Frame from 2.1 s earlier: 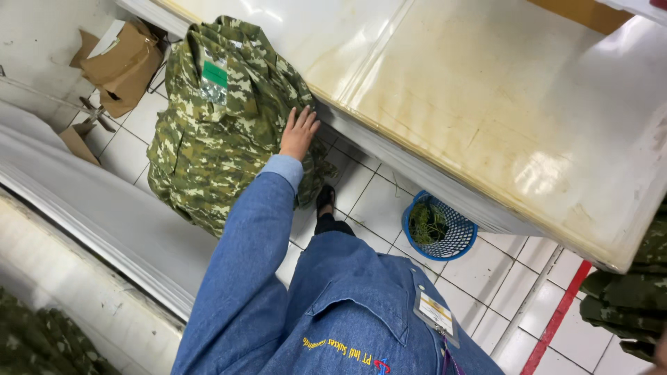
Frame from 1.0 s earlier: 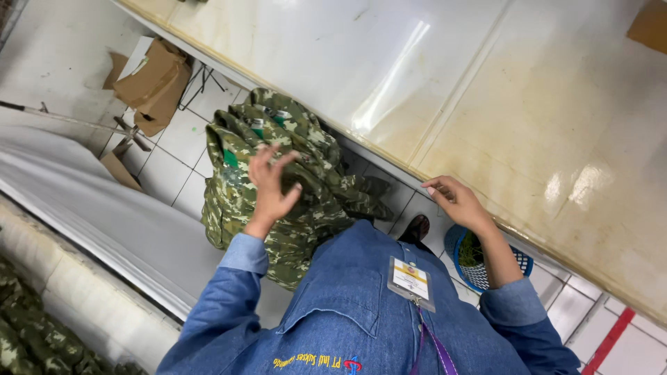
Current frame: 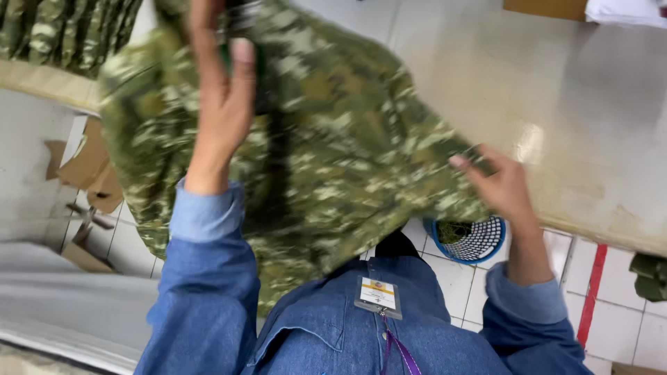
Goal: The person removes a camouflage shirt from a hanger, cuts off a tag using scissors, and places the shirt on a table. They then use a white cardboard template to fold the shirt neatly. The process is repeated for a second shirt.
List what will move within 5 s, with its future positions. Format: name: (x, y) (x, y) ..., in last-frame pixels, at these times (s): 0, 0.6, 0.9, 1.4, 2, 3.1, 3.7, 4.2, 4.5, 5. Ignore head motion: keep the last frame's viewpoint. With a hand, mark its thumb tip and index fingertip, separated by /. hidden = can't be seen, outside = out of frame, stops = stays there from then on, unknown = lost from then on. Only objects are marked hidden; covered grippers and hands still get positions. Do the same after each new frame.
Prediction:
camouflage shirt: (297, 146) (452, 142) (459, 148) (458, 145) (467, 140) (623, 152) (457, 129) (464, 137) (463, 139) (474, 134)
left hand: (240, 67)/(222, 21) (387, 171)/(378, 168) (427, 134)/(419, 112) (420, 108)/(416, 86) (408, 86)/(398, 81) outside (373, 147)/(375, 124) (426, 40)/(425, 33) (456, 62)/(455, 43) (421, 73)/(416, 53)
right hand: (454, 167)/(460, 163) (517, 172)/(518, 163) (484, 134)/(470, 130) (471, 138)/(474, 123) (550, 101)/(556, 93) outside (582, 180)/(628, 182) (641, 100)/(654, 104) (607, 95)/(609, 102) (507, 122)/(501, 107)

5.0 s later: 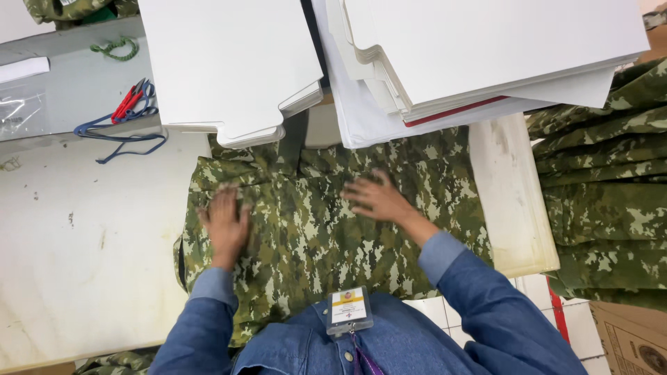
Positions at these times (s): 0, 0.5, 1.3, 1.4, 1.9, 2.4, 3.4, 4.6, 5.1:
camouflage shirt: (333, 229) (331, 235) (331, 235) (331, 235) (331, 235) (331, 235) (341, 223) (340, 219) (356, 224)
white cardboard template: hidden hidden hidden hidden (479, 11) (334, 227) (274, 248) (266, 262) (264, 284)
left hand: (249, 209)/(236, 192) (244, 283)/(233, 263) (213, 264)/(199, 247) (210, 261)/(195, 242) (196, 269)/(190, 249) (247, 275)/(255, 255) (177, 272)/(185, 263) (250, 281)/(227, 237) (245, 278)/(207, 238)
right hand: (352, 216)/(343, 201) (331, 261)/(317, 239) (301, 257)/(311, 250) (282, 216)/(284, 202) (357, 20)/(379, 9) (239, 313)/(245, 304) (319, 236)/(324, 224) (265, 183)/(293, 152) (324, 251)/(327, 254)

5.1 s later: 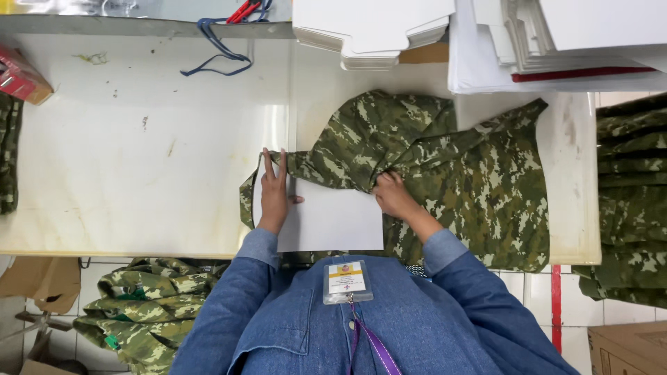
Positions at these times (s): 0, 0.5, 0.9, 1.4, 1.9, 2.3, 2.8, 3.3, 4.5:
camouflage shirt: (412, 182) (427, 190) (419, 195) (417, 216) (402, 219) (387, 224) (377, 220) (392, 209) (389, 207)
white cardboard template: (323, 214) (326, 211) (322, 215) (324, 216) (313, 232) (317, 232) (262, 193) stops
left hand: (303, 206)/(282, 157) (302, 219)/(289, 178) (292, 218)/(287, 195) (283, 207)/(293, 183) (293, 212)/(289, 203) (295, 247)/(293, 216) (282, 221)/(297, 217) (287, 215)/(284, 209) (294, 208)/(290, 206)
right hand: (378, 200)/(380, 204) (515, 136)/(517, 131) (499, 154)/(499, 145) (466, 188)/(444, 172) (474, 264)/(473, 272) (337, 279)/(356, 276) (389, 164)/(387, 154) (459, 259)/(473, 235) (446, 176)/(433, 165)

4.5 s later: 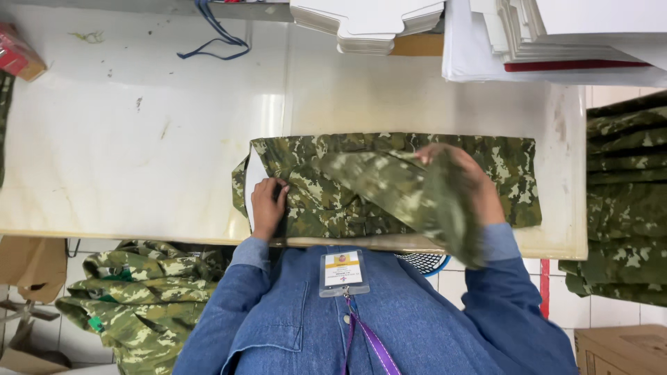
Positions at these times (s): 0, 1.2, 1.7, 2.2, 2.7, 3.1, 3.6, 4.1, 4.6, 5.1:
camouflage shirt: (386, 187) (370, 177) (372, 175) (354, 180) (340, 193) (339, 193) (366, 176) (387, 188) (382, 190) (375, 181)
white cardboard template: (254, 175) (257, 167) (255, 177) (247, 184) (239, 188) (241, 186) (247, 178) (252, 174) (256, 183) (256, 183)
left hand: (289, 194)/(286, 192) (292, 183)/(280, 187) (291, 183)/(282, 190) (285, 185)/(277, 189) (288, 188)/(267, 186) (288, 189)/(268, 189) (287, 188)/(271, 186) (280, 188)/(262, 177) (321, 197)/(334, 182) (373, 229)/(360, 189)
right hand: (442, 165)/(429, 153) (506, 46)/(505, 23) (490, 27)/(476, 16) (426, 68)/(419, 69) (276, 192)/(273, 189) (286, 191)/(271, 189) (288, 185)/(277, 188) (298, 194)/(283, 189) (460, 193)/(476, 195) (485, 189)/(493, 187)

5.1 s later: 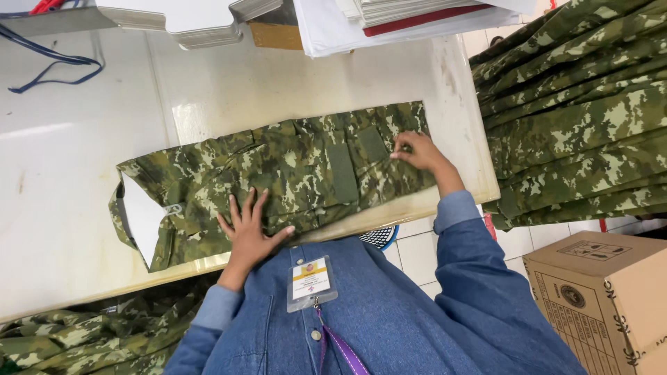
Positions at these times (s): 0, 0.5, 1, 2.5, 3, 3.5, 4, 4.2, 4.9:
camouflage shirt: (281, 182) (260, 162) (237, 170) (248, 182) (244, 183) (253, 185) (281, 193) (278, 197) (285, 186)
white cardboard template: (141, 217) (112, 172) (143, 191) hidden hidden hidden (184, 186) (187, 183) (195, 203)
left hand: (288, 232)/(265, 195) (255, 202)/(250, 194) (276, 251)/(276, 227) (166, 158)/(166, 166) (188, 190)/(164, 148) (178, 175)/(180, 165) (209, 193)/(225, 200) (210, 209)/(206, 207) (216, 251)/(208, 245)
right hand: (392, 162)/(398, 157) (401, 161)/(417, 161) (133, 152)/(145, 129) (211, 151)/(231, 138) (226, 159)/(207, 122) (236, 150)/(239, 139) (219, 167)/(222, 162) (210, 165)/(209, 151) (199, 150)/(206, 150)

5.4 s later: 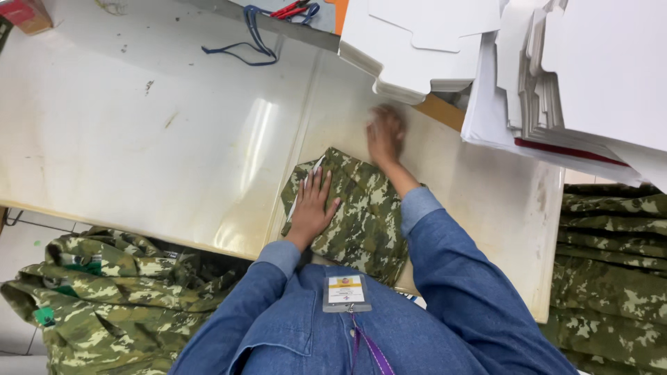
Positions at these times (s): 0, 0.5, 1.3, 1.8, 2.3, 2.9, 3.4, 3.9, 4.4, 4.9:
camouflage shirt: (352, 214) (352, 214) (352, 216) (357, 214) (353, 212) (357, 219) (359, 209) (360, 210) (376, 201) (373, 203)
white cardboard template: (317, 167) (316, 166) (314, 165) (314, 165) (314, 163) (315, 169) (304, 189) (305, 190) (322, 185) (321, 182)
small clear plastic clip: hidden hidden hidden hidden (368, 121) (316, 164) (332, 162) stops
small clear plastic clip: hidden hidden hidden hidden hidden hidden hidden hidden (335, 212) (302, 223)
left hand: (340, 204)/(333, 179) (346, 182)/(322, 163) (324, 169)/(318, 170) (324, 169)/(318, 171) (324, 169)/(318, 170) (325, 170)/(320, 171) (298, 241)/(294, 229) (293, 227)/(289, 226) (317, 225)/(312, 223) (311, 226)/(310, 225)
right hand: (369, 133)/(371, 122) (453, 74)/(455, 74) (391, 115)/(391, 113) (437, 62)/(437, 56) (375, 131)/(375, 126) (327, 163)/(323, 166) (452, 93)/(448, 93) (445, 97)/(449, 94) (344, 221)/(339, 219) (307, 223)/(302, 220)

